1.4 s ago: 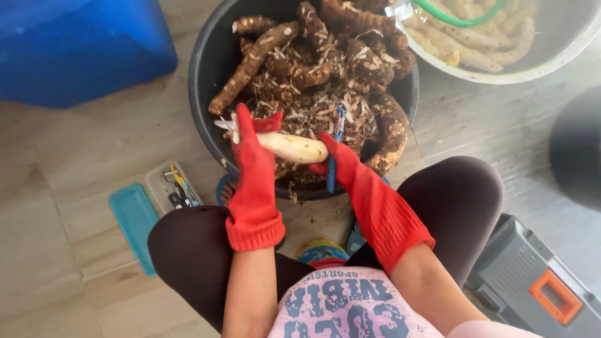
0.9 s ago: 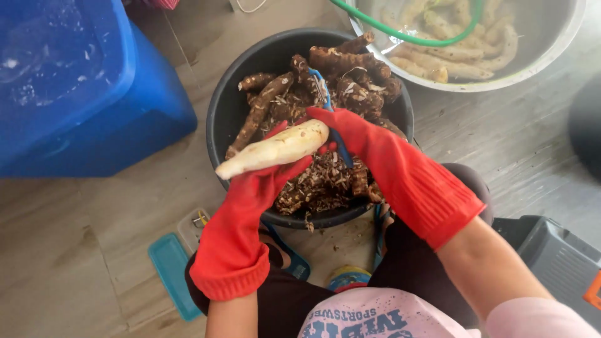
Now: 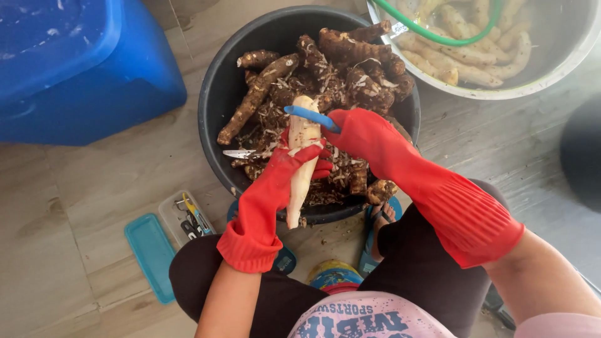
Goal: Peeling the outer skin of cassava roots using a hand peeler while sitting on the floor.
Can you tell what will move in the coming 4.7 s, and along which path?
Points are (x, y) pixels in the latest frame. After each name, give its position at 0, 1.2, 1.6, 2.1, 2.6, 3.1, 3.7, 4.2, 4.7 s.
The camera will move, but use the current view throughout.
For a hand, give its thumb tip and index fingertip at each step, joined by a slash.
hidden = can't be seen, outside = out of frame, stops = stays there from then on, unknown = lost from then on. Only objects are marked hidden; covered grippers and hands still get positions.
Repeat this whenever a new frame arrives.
peeled white cassava root: (302, 158) (303, 159) (302, 155) (300, 147) (297, 131) (295, 141) (291, 138) (295, 136) (296, 144)
blue hand peeler: (315, 117) (326, 94) (323, 94) (311, 103) (307, 108) (320, 105) (300, 119) (303, 115) (308, 114)
left hand: (327, 149)/(321, 136) (311, 146)/(326, 151) (306, 142)/(326, 147) (316, 155)/(299, 123) (296, 156)/(287, 146) (293, 156)/(287, 131) (296, 156)/(281, 130) (299, 145)/(278, 126) (277, 133)/(288, 124)
right hand: (327, 128)/(332, 128) (331, 115)/(337, 122) (324, 118)/(332, 127) (319, 128)/(325, 132) (322, 122)/(330, 125) (328, 124)/(335, 128) (315, 135)/(321, 134) (312, 134)/(318, 138) (316, 134)/(325, 141)

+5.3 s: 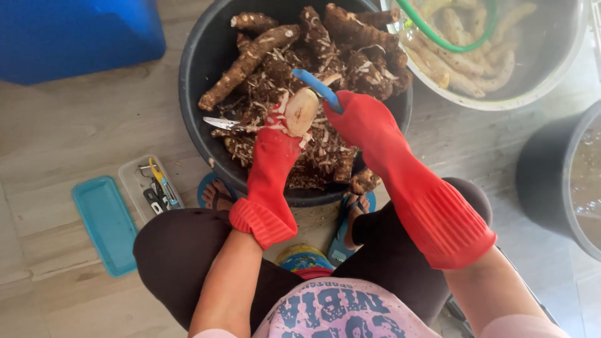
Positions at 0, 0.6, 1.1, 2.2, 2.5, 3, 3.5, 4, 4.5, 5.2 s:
peeled white cassava root: (299, 115) (297, 107) (308, 116) (310, 128) (321, 136) (328, 151) (296, 147) (292, 136) (291, 138) (300, 147)
blue hand peeler: (319, 88) (296, 122) (316, 94) (323, 109) (340, 98) (328, 88) (309, 94) (317, 143) (323, 141) (315, 152)
left hand: (306, 135)/(289, 107) (303, 144)/(289, 129) (308, 141)/(300, 120) (306, 127)/(307, 115) (322, 139)/(327, 114) (354, 159)/(344, 135) (277, 123)/(309, 114) (278, 116)/(282, 119) (276, 121)/(264, 123) (298, 125)/(292, 122)
right hand: (322, 112)/(331, 118) (307, 145)/(312, 138) (326, 118)/(333, 111) (343, 129)/(347, 137) (343, 126)/(349, 133) (324, 126)/(304, 120) (289, 119)/(302, 120) (318, 166)/(332, 159) (326, 160)/(339, 160) (321, 176)/(325, 165)

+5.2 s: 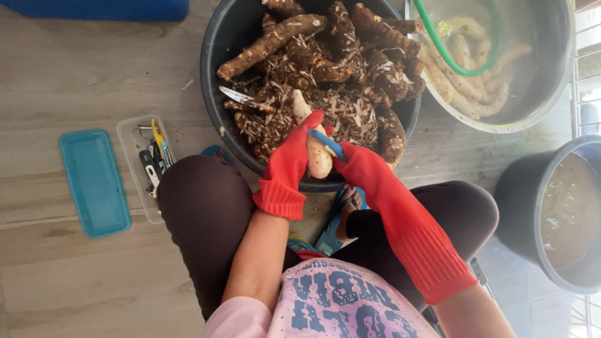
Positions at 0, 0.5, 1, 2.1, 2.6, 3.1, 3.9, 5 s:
peeled white cassava root: (313, 136) (314, 136) (317, 136) (291, 138) (384, 99) (459, 97) hidden hidden
blue hand peeler: (328, 144) (326, 162) (329, 150) (352, 121) (536, 108) (577, 122) (472, 80) (336, 89)
left hand: (319, 114)/(308, 112) (318, 112)/(312, 112) (307, 108)/(308, 115) (309, 120)/(281, 121) (410, 87)/(388, 122) (473, 90)/(457, 88) (448, 87)/(454, 119) (341, 123)/(343, 138)
right hand: (329, 168)/(334, 159) (338, 177)/(338, 167) (335, 171)/(340, 163) (359, 141)/(364, 135) (532, 76)/(509, 68) (586, 97)/(555, 89) (460, 104)/(444, 111) (333, 137)/(330, 136)

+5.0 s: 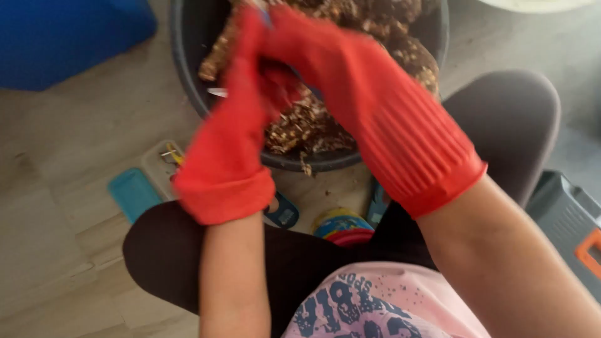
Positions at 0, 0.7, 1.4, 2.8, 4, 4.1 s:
blue hand peeler: (263, 14) (317, 113) (323, 124) (318, 106) (294, 71) (288, 85)
brown cassava root: hidden hidden hidden (285, 92) (283, 76) (282, 78)
left hand: (285, 56)/(308, 70) (252, 102)/(245, 105) (290, 133)/(292, 129) (303, 107)/(269, 98) (261, 94)/(255, 105) (258, 91)/(257, 101)
right hand: (288, 78)/(290, 76) (320, 130)/(327, 120) (323, 139)/(331, 136) (315, 123)/(315, 119) (294, 96)/(297, 102) (296, 107)/(301, 111)

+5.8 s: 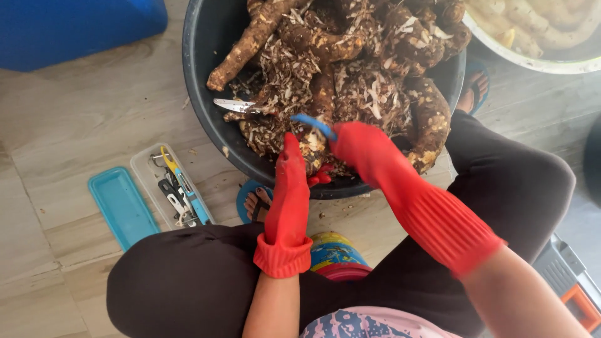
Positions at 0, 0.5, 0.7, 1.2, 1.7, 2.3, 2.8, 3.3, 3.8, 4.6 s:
blue hand peeler: (316, 125) (328, 119) (312, 149) (310, 149) (300, 138) (298, 148) (298, 131) (299, 107) (293, 127) (293, 133)
brown cassava root: (319, 115) (322, 119) (319, 123) (319, 121) (310, 118) (311, 116) (309, 115) (310, 112) (303, 109) (304, 105)
left hand: (288, 141)/(316, 143) (325, 161)/(301, 142) (324, 165)/(297, 147) (324, 166)/(298, 153) (308, 166)/(291, 153) (312, 167)/(292, 152) (309, 170)/(296, 157) (315, 161)/(291, 151) (310, 154)/(288, 141) (316, 149)/(288, 137)
right hand: (335, 145)/(321, 125) (341, 147)/(345, 143) (328, 168)/(331, 159) (326, 165)/(329, 158) (300, 147)/(325, 162) (321, 162)/(323, 159) (339, 152)/(299, 136) (330, 126)/(300, 108) (318, 140)/(318, 136) (306, 144)/(313, 141)

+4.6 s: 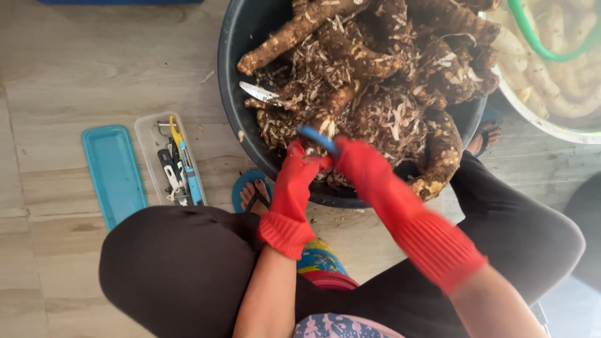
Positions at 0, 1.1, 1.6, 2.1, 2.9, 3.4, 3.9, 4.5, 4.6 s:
blue hand peeler: (319, 140) (313, 143) (324, 116) (321, 119) (324, 111) (318, 130) (324, 133) (339, 120) (325, 139)
brown cassava root: (330, 115) (327, 119) (334, 122) (335, 113) (333, 112) (339, 113) (341, 117) stops
left hand: (332, 161)/(304, 142) (324, 167)/(312, 142) (337, 156)/(313, 135) (322, 161)/(307, 124) (321, 152)/(305, 123) (336, 154)/(327, 134) (335, 152)/(314, 124) (332, 157)/(317, 129) (332, 156)/(320, 135)
right hand: (331, 154)/(336, 152) (326, 158)/(333, 154) (342, 134)/(341, 125) (338, 145)/(342, 138) (341, 137)/(346, 133) (345, 147)/(321, 128) (341, 152)/(346, 144) (351, 143)/(355, 139) (344, 156)/(348, 154)

